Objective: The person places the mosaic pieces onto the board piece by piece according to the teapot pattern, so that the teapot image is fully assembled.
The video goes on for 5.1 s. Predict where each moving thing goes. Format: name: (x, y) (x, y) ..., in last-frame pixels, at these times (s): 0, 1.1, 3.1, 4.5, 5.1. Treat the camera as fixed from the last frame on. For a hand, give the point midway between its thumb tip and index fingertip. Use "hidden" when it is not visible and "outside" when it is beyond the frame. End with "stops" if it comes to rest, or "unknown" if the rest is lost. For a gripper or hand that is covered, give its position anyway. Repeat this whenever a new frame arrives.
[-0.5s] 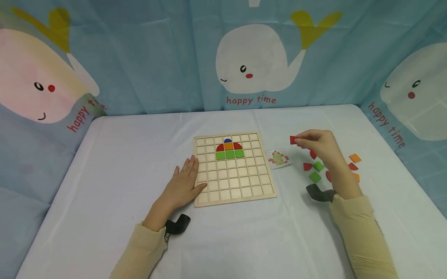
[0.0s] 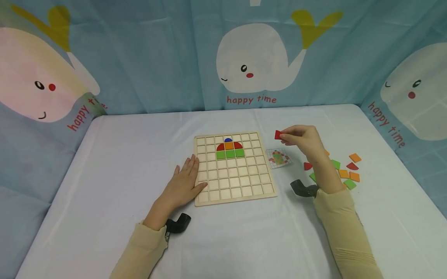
red quarter-circle mosaic piece: (278, 135) (253, 141) (248, 152) stops
right hand: (278, 135) (252, 141) (246, 151) (255, 144) (266, 144)

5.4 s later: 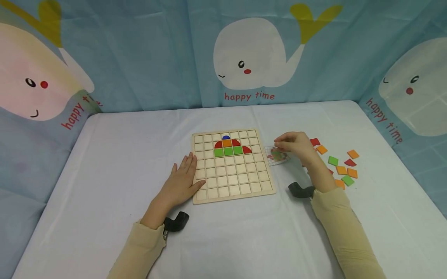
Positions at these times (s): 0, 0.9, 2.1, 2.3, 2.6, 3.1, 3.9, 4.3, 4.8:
right hand: (272, 142) (301, 143) (319, 142) (321, 142) (323, 144) (324, 146) (321, 150) stops

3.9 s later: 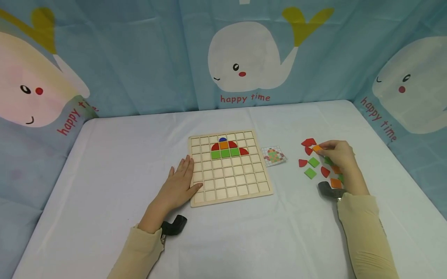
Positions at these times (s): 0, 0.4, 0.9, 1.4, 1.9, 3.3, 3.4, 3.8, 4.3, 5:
orange square mosaic piece: (317, 149) (317, 148) (317, 150) (316, 147) (310, 141) (241, 154) (238, 154) (230, 157) (224, 158) (218, 161)
right hand: (317, 149) (317, 149) (317, 149) (315, 144) (310, 139) (242, 152) (239, 153) (230, 156) (224, 157) (217, 160)

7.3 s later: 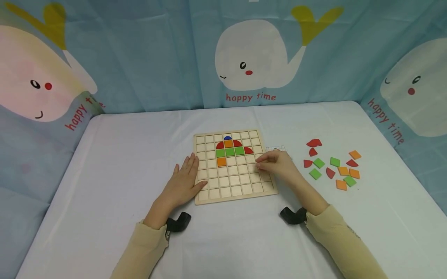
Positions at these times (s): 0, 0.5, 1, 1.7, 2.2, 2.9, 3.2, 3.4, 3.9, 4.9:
green square mosaic piece: (315, 174) (315, 174) (315, 174) (315, 174) (314, 173) (312, 175) (312, 174) (311, 175) (312, 174) (306, 164)
right hand: (253, 164) (278, 167) (300, 166) (315, 166) (312, 173) (311, 176) (308, 177) (308, 178) (308, 176) (306, 163)

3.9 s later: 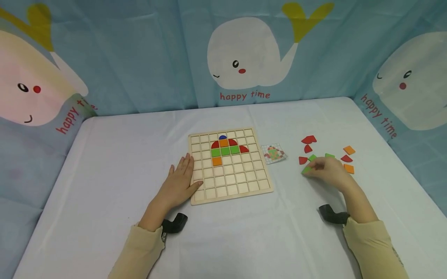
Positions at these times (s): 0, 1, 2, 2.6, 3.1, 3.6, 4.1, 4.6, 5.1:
green square mosaic piece: (307, 170) (301, 161) (270, 159) (244, 156) (230, 160) stops
right hand: (303, 173) (301, 160) (270, 159) (242, 155) (228, 159) (226, 158) stops

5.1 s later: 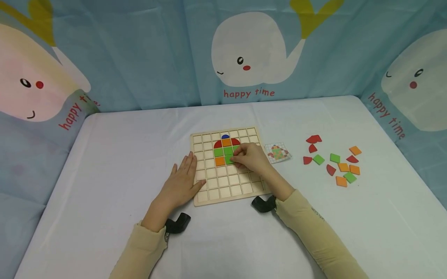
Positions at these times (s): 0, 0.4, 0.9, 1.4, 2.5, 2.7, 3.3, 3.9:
right hand: (228, 158) (229, 158) (232, 158) (241, 162) (291, 167) (301, 165) (341, 159) (358, 163)

